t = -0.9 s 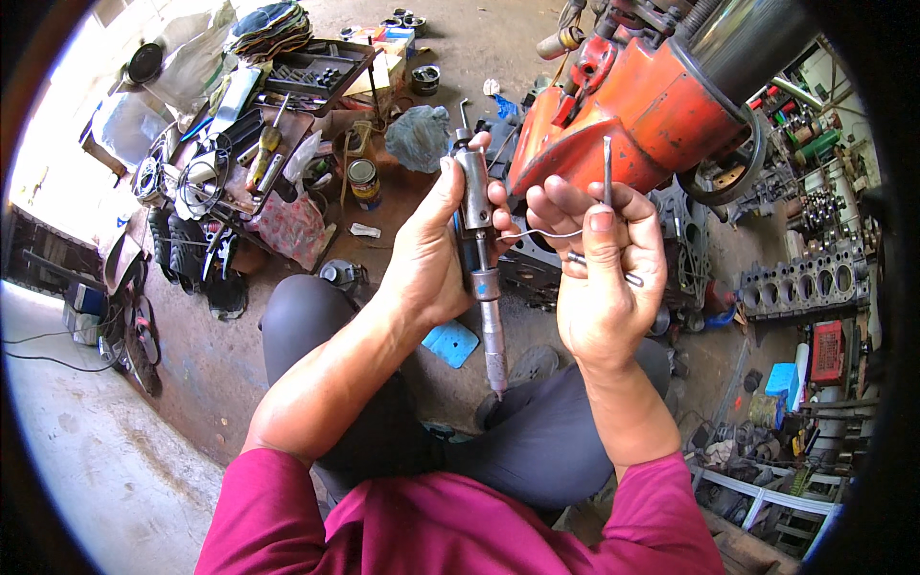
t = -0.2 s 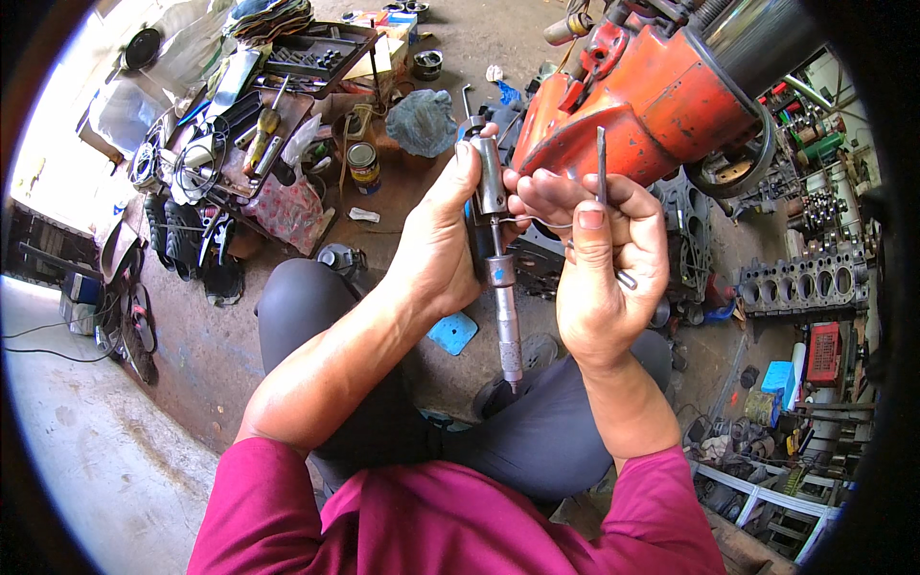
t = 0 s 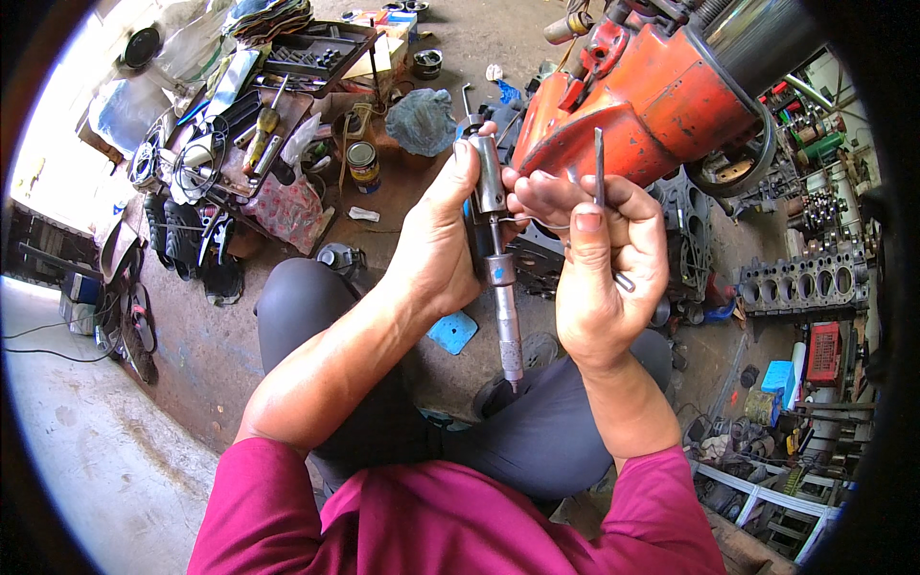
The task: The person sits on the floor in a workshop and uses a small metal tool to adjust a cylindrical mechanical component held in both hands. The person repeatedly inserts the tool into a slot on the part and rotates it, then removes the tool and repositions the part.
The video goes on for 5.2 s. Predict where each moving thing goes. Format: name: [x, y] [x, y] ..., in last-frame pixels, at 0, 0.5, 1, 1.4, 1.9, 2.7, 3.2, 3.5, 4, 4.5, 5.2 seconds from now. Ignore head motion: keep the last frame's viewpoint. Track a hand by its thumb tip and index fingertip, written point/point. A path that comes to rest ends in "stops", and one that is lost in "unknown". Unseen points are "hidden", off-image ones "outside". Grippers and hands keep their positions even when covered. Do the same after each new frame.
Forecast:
steel cylindrical micrometer with blue frame: [497, 256] [497, 258] [498, 258] [494, 256] [462, 220] [511, 295] [412, 199] [397, 195] [400, 196] stops
small metal T-shaped key tool: [601, 216] [598, 218] [598, 220] [628, 223] [525, 267] [580, 345] [476, 275] [471, 283] [456, 323] [440, 311] [436, 312]
left hand: [457, 142]/[491, 133] [457, 143]/[491, 132] [456, 143]/[491, 133] [451, 140]/[487, 129] [462, 171]/[476, 100] [518, 345]/[551, 207] [317, 99]/[373, 58] [308, 98]/[366, 58] [308, 98]/[375, 56] [305, 96]/[382, 54] [297, 97]/[376, 51]
right hand: [588, 213]/[588, 180] [577, 217]/[591, 185] [574, 218]/[591, 188] [625, 224]/[617, 183] [522, 272]/[509, 264] [528, 319]/[516, 302] [466, 294]/[455, 298] [444, 309]/[453, 310] [474, 291]/[449, 317] [480, 290]/[441, 324] [475, 300]/[432, 335]

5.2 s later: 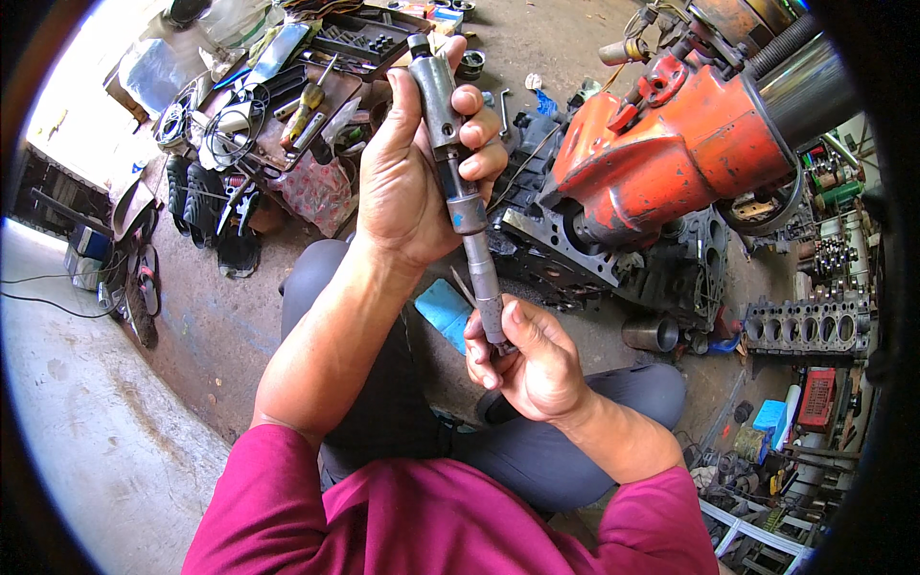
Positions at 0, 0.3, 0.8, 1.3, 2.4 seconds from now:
small metal T-shaped key tool: [479, 310] [477, 312] [476, 313] [518, 338] hidden
right hand: [520, 304]/[471, 333] [514, 306]/[468, 338] [516, 312]/[472, 343] [505, 322]/[494, 332] [497, 301]/[491, 302]

